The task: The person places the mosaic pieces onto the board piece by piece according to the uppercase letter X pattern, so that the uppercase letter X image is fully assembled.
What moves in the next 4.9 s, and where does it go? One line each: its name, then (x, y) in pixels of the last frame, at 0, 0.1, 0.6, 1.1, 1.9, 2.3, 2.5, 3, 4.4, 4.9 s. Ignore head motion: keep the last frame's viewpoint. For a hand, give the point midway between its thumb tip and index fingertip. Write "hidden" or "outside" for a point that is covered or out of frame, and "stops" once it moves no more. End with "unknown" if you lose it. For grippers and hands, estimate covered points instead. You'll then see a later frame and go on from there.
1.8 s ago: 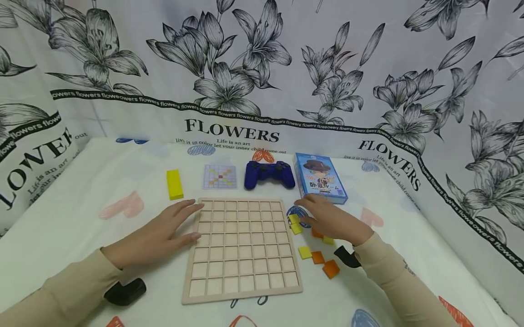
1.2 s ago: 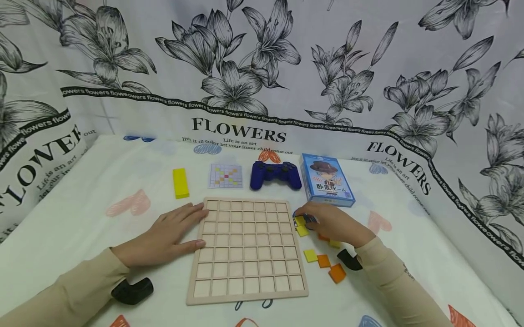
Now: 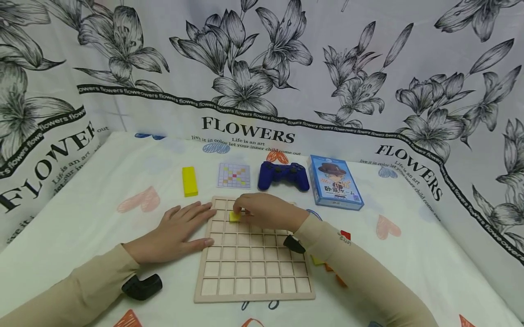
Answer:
yellow square tile: (343, 245) (343, 245) (343, 245) (343, 245) (343, 245) (343, 245) (343, 245) (344, 243) (308, 220) (279, 216)
right hand: (231, 219) (229, 220) (226, 218) (227, 218) (276, 216) (333, 238) (344, 247) (339, 250) (305, 227) (274, 220)

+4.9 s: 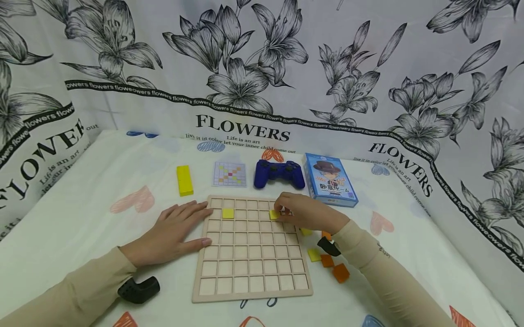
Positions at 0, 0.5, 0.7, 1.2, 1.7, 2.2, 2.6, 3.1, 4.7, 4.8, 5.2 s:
red square tile: (341, 232) (341, 232) (341, 232) (341, 232) (341, 232) (338, 227) (308, 214) (254, 223) (241, 225) stops
right hand: (270, 218) (272, 218) (272, 218) (322, 225) (339, 237) (336, 234) (305, 222) (249, 228) (279, 230) (297, 234) (326, 262)

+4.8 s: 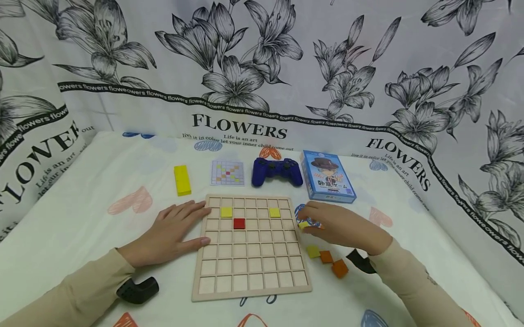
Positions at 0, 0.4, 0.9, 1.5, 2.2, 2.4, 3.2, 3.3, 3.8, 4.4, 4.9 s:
orange square tile: (326, 257) (326, 257) (325, 256) (298, 225) (263, 224) stops
orange square tile: (340, 269) (340, 269) (340, 269) (340, 269) (340, 269) (340, 269) (340, 269) (340, 269) (340, 272) (328, 256) (276, 237)
right hand: (294, 231) (325, 259) (321, 259) (296, 234) (259, 229) (259, 228) (325, 246) (332, 255) (335, 279) (325, 262) (274, 241)

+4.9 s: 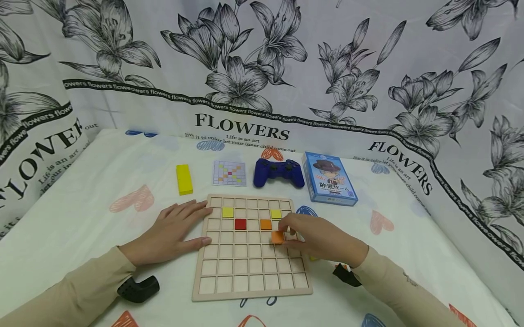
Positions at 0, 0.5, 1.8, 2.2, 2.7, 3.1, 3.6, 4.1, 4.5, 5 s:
orange square tile: (278, 238) (254, 237) stops
orange square tile: (327, 233) (327, 233) (327, 233) (327, 233) (327, 232) (313, 229) (262, 236) (239, 250) stops
right hand: (276, 242) (251, 241) (296, 228) (329, 236) (323, 237) (310, 236) (261, 244) (236, 255) (236, 254) (268, 245)

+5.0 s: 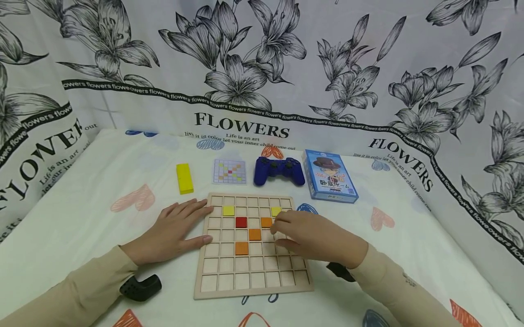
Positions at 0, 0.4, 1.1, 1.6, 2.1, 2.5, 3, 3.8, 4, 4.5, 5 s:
orange square tile: hidden hidden (337, 264) (297, 245) (272, 246) stops
yellow square tile: (306, 226) (306, 226) (306, 226) hidden hidden hidden hidden (307, 226) (307, 227) (309, 224) (271, 237)
right hand: (269, 244) (323, 265) (331, 267) (295, 253) (269, 253) (264, 254) (278, 246) (306, 231) (305, 232) (306, 230) (271, 245)

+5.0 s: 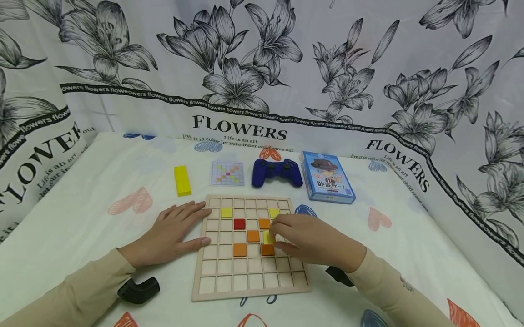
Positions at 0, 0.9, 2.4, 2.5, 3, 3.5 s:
yellow square tile: (269, 238) (225, 265) stops
yellow square tile: (313, 251) (313, 251) (313, 251) (313, 251) (313, 250) (295, 253)
right hand: (268, 246) (222, 269) (310, 247) (312, 249) (307, 255) (293, 259)

